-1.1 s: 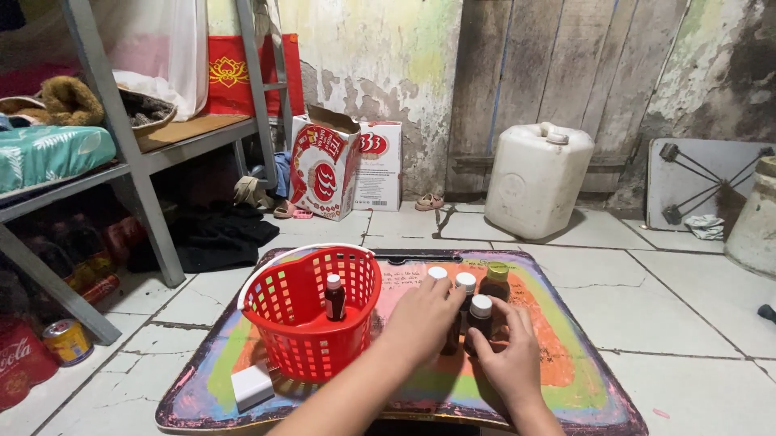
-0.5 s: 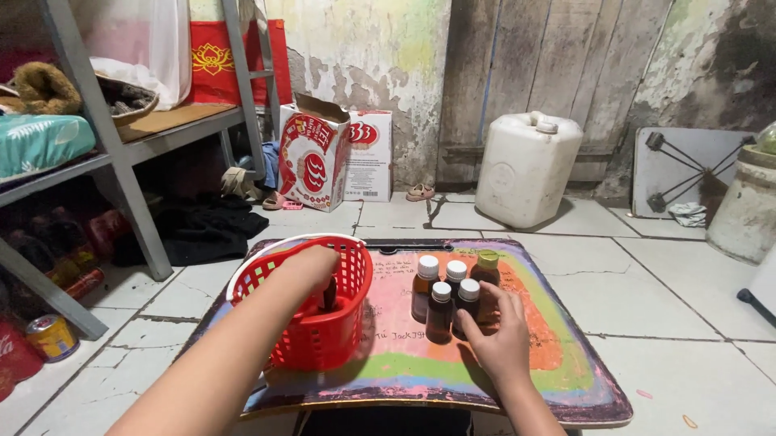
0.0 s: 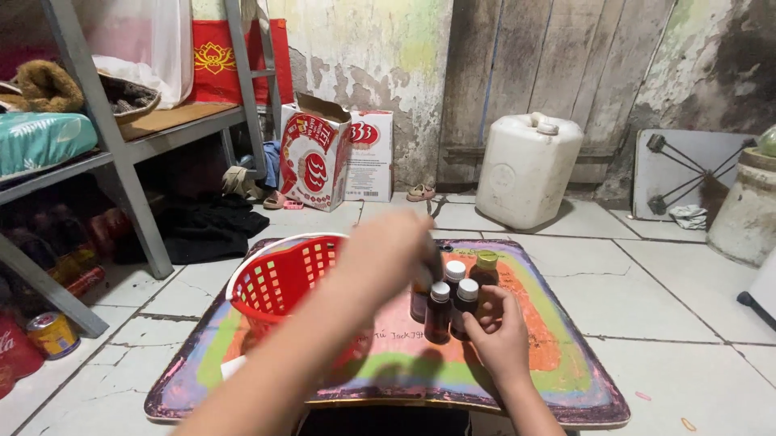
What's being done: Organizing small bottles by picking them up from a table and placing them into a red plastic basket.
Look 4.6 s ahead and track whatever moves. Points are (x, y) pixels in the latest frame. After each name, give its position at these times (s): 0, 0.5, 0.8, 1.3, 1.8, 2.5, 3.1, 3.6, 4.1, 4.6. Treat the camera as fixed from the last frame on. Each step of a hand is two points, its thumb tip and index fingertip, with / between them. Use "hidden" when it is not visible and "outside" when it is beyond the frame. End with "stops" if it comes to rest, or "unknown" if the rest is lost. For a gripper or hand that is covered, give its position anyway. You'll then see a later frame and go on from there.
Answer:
small dark bottle with white cap: (432, 258) (450, 309) (458, 334) (453, 336) (451, 335) (321, 273) (317, 289) stops
small dark bottle with white cap: (438, 312) (406, 283) (387, 265) (354, 236) (300, 298) (301, 294) (302, 296) (303, 298) (298, 293) (298, 293)
wide amber bottle with white cap: (420, 299) (420, 299) (420, 299) (420, 299) (420, 299) (420, 299) (420, 299) (420, 299) (427, 291) (316, 250)
left hand: (425, 276)/(424, 266) (457, 324)/(452, 312) (445, 327)/(453, 292) (353, 221)/(346, 203) (295, 278)/(296, 279) (290, 276)/(303, 271) (302, 278)/(299, 265) (314, 267)/(305, 240) (427, 296)/(436, 268) (306, 221)/(314, 212)
right hand: (468, 318)/(483, 293) (476, 316)/(471, 312) (466, 324)/(464, 311) (450, 325)/(455, 317) (448, 326)/(453, 320) (308, 271)/(325, 267) (321, 249)/(320, 230) (452, 298)/(467, 280) stops

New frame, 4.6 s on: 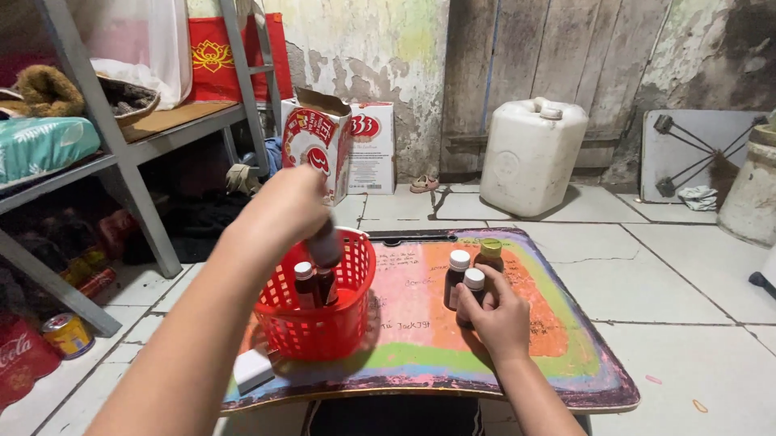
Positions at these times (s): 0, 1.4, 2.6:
dark labelled bottle with white cap: (470, 298) (335, 274) (345, 278)
left hand: (313, 214)/(320, 205) (274, 271)/(284, 267) (287, 256)/(280, 235)
right hand: (463, 290)/(477, 271) (325, 267)/(338, 244) (472, 294)/(493, 260)

